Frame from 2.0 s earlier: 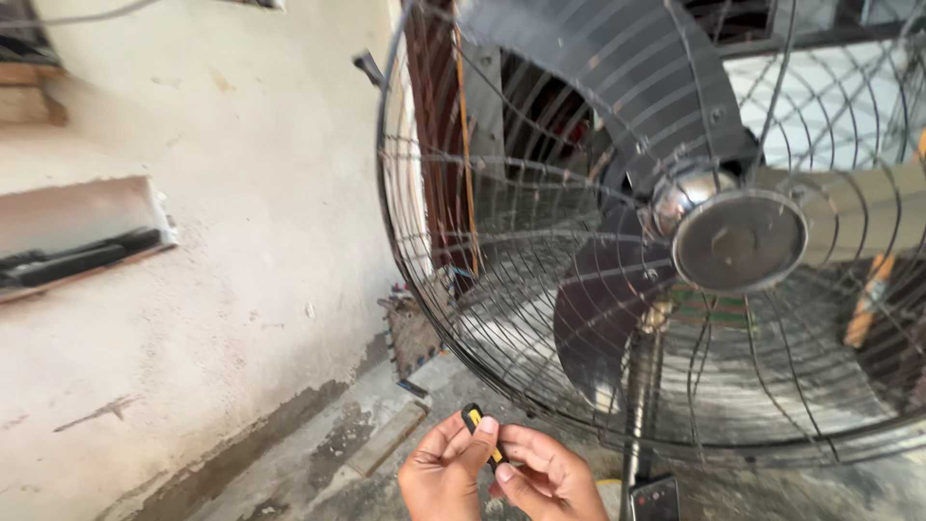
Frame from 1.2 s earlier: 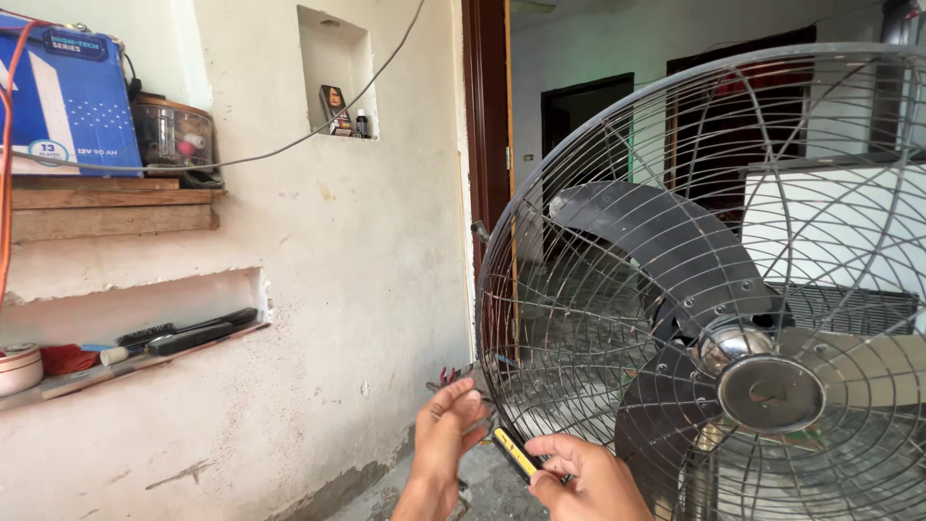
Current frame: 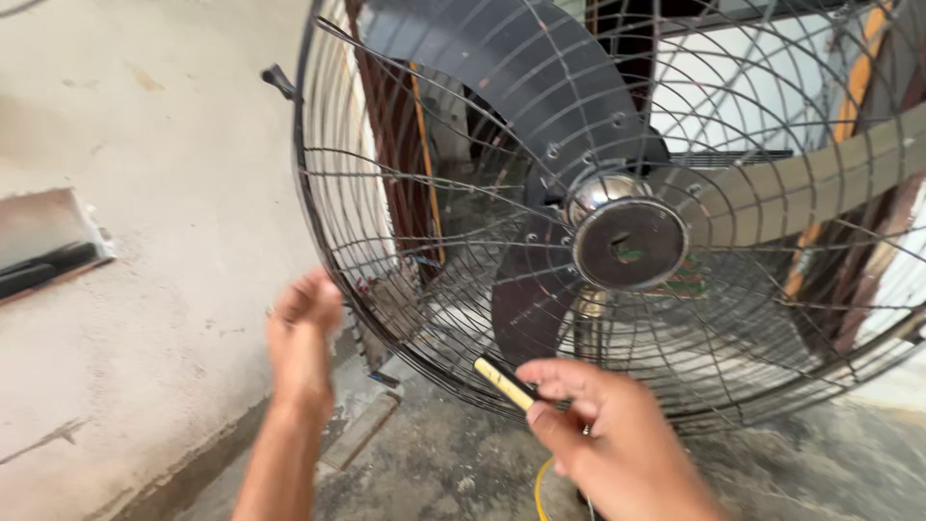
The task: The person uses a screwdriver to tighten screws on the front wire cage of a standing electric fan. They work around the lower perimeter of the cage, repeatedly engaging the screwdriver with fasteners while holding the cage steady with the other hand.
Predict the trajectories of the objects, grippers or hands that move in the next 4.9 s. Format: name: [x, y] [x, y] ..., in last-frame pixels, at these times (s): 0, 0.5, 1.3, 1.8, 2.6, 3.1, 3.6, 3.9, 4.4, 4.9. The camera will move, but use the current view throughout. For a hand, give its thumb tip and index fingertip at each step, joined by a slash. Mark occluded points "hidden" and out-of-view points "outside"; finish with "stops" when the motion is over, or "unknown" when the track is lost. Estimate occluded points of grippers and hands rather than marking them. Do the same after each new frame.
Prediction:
yellow and black screwdriver: [521, 394] [553, 338] [536, 228] [535, 222] outside outside outside outside outside outside
standing fan with wire cage: [619, 229] [619, 229] [606, 199] [615, 196] [683, 61] [669, 89] [638, 43] [695, 3] [663, 140] [552, 166]
left hand: [331, 294]/[332, 286] [289, 144]/[294, 128] [318, 93]/[339, 115] [310, 100]/[315, 97] outside outside outside outside outside/[323, 27] outside/[351, 7]
right hand: [534, 417]/[528, 380] [563, 354]/[538, 313] [562, 241]/[533, 205] [569, 235]/[547, 208] outside outside outside outside outside outside

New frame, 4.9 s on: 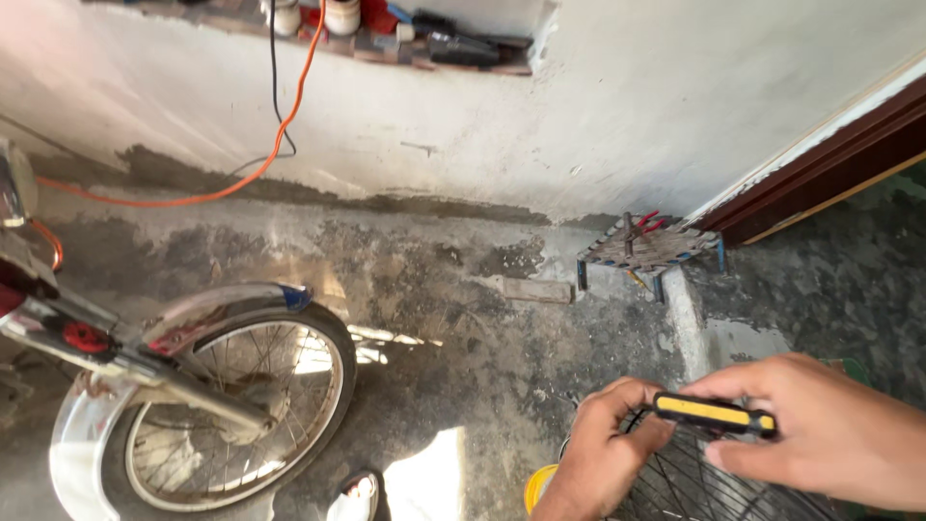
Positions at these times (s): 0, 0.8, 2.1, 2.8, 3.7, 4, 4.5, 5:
yellow and black screwdriver: [731, 418] [695, 383] [731, 415] [699, 407] [721, 388] [721, 434] [758, 269] [717, 325]
standing fan with wire cage: [687, 485] [701, 480] [716, 477] [705, 480] [698, 471] stops
left hand: [669, 423]/[665, 409] [657, 419]/[661, 422] [644, 392]/[651, 401] [636, 393]/[646, 410] stops
right hand: [700, 459]/[672, 417] [672, 403]/[693, 415] [671, 402]/[690, 435] [680, 420]/[707, 423] [713, 394]/[665, 361] [737, 392]/[699, 388] [736, 323]/[710, 326] [730, 337]/[694, 327]

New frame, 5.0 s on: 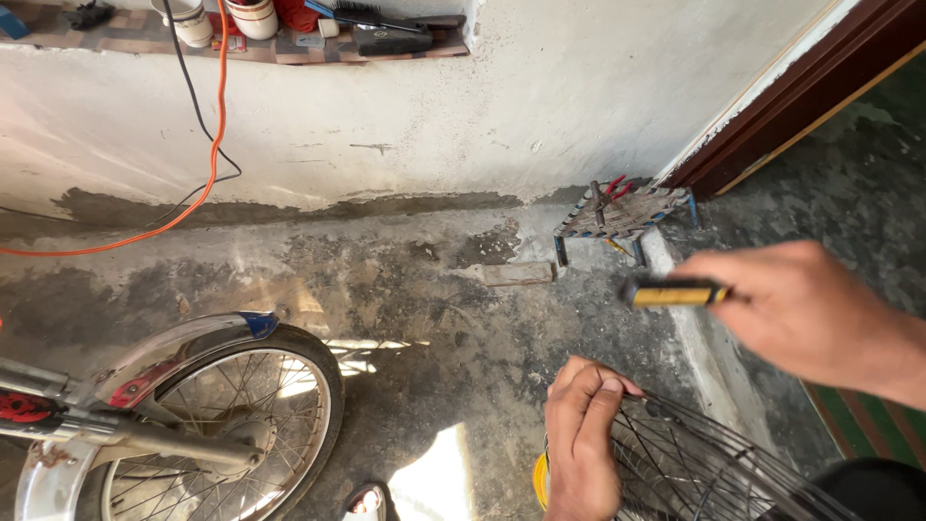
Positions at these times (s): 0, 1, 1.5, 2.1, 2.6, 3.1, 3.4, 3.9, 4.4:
yellow and black screwdriver: [694, 294] [762, 429] outside outside outside outside outside outside outside
standing fan with wire cage: [687, 470] outside outside outside outside outside outside outside outside
left hand: [610, 382]/[630, 397] [752, 443]/[733, 412] outside outside outside outside outside outside outside
right hand: [710, 305]/[671, 299] [784, 480]/[756, 451] outside outside outside outside outside outside outside

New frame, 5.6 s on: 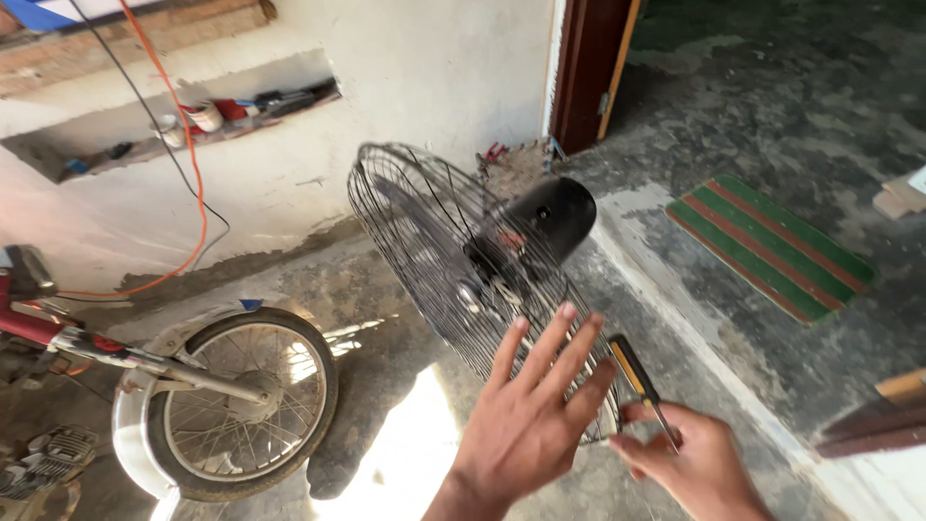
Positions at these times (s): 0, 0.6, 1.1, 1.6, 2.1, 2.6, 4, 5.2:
yellow and black screwdriver: [641, 382] [622, 385] [623, 385] [631, 384] [638, 453] [598, 448] [630, 397] [627, 379]
standing fan with wire cage: [485, 268] [495, 279] [495, 274] [495, 275] [519, 286] [501, 274] [481, 266] [477, 299]
left hand: [577, 408]/[608, 364] [602, 419]/[601, 392] [594, 404]/[605, 395] [598, 408]/[616, 399] [616, 427]/[630, 416] [614, 434]/[616, 404] [527, 417]/[518, 385] [544, 426]/[528, 414]
right hand: [616, 443]/[625, 420] [611, 439]/[618, 418] [610, 439]/[609, 419] [631, 428]/[618, 417] [615, 481]/[598, 466] [580, 476]/[567, 466] [586, 413]/[601, 405] [586, 384]/[581, 365]

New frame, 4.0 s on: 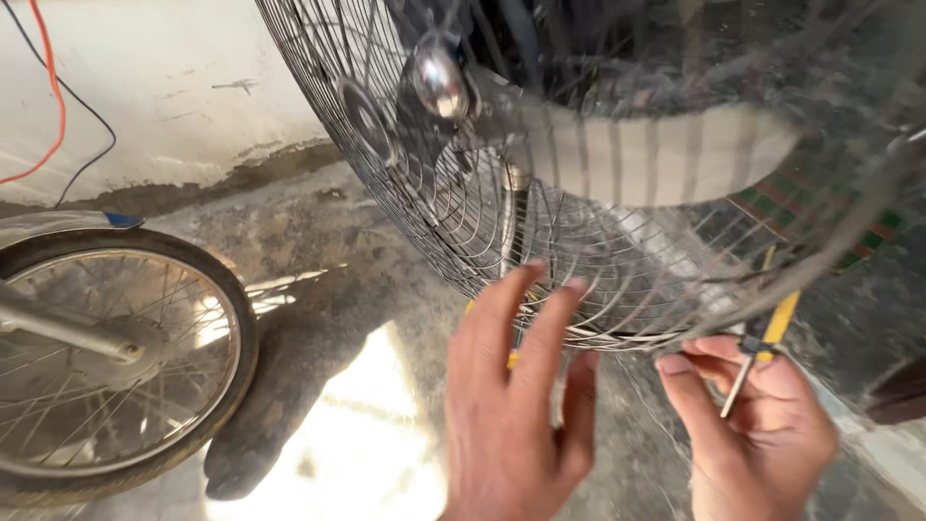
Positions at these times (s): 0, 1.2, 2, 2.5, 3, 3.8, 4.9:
yellow and black screwdriver: [764, 336] [731, 316] [695, 344] [686, 356] [686, 340] [685, 340] [768, 395]
standing fan with wire cage: [485, 109] [470, 69] [475, 85] [472, 96] [476, 90] [466, 83] [476, 84]
left hand: [582, 362]/[572, 285] [606, 387]/[586, 354] [660, 391]/[576, 340] [685, 418]/[574, 341] [689, 419]/[577, 348] [654, 388]/[579, 348] [601, 374]/[574, 359]
right hand: [670, 371]/[700, 354] [659, 326]/[642, 299] [649, 348]/[617, 316] [647, 362]/[601, 332] [643, 359]/[607, 322] [631, 350]/[603, 329] [680, 403]/[675, 388]

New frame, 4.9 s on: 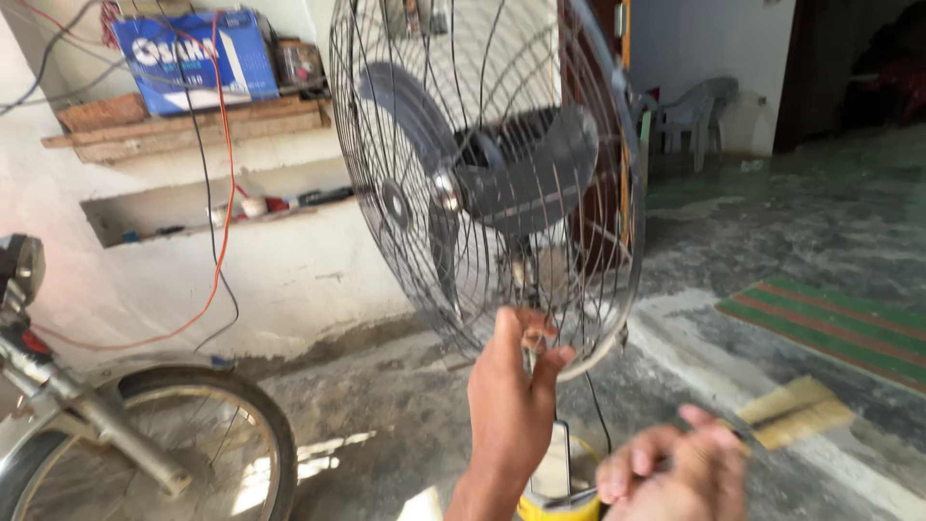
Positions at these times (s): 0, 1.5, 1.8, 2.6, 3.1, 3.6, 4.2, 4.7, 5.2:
yellow and black screwdriver: [767, 420] [734, 426] [730, 427] [695, 368] [737, 364] [665, 430] [625, 406] [642, 423] [671, 463]
standing fan with wire cage: [475, 191] [478, 203] [476, 198] [474, 197] [481, 190] [477, 196] [488, 186] [503, 183] [528, 186]
left hand: [564, 350]/[539, 334] [550, 352]/[539, 338] [553, 352]/[540, 341] [550, 348]/[539, 334] [512, 360]/[508, 356] [493, 406]/[494, 396] [494, 383]/[499, 379] [510, 384]/[516, 365] [531, 396]/[535, 385]
right hand: [688, 443]/[678, 428] [642, 419]/[637, 410] [642, 420]/[648, 410] [619, 360]/[615, 342] [640, 348]/[629, 342] [589, 407]/[593, 402] [553, 410]/[548, 400] [553, 424]/[543, 416] [601, 437]/[599, 420]

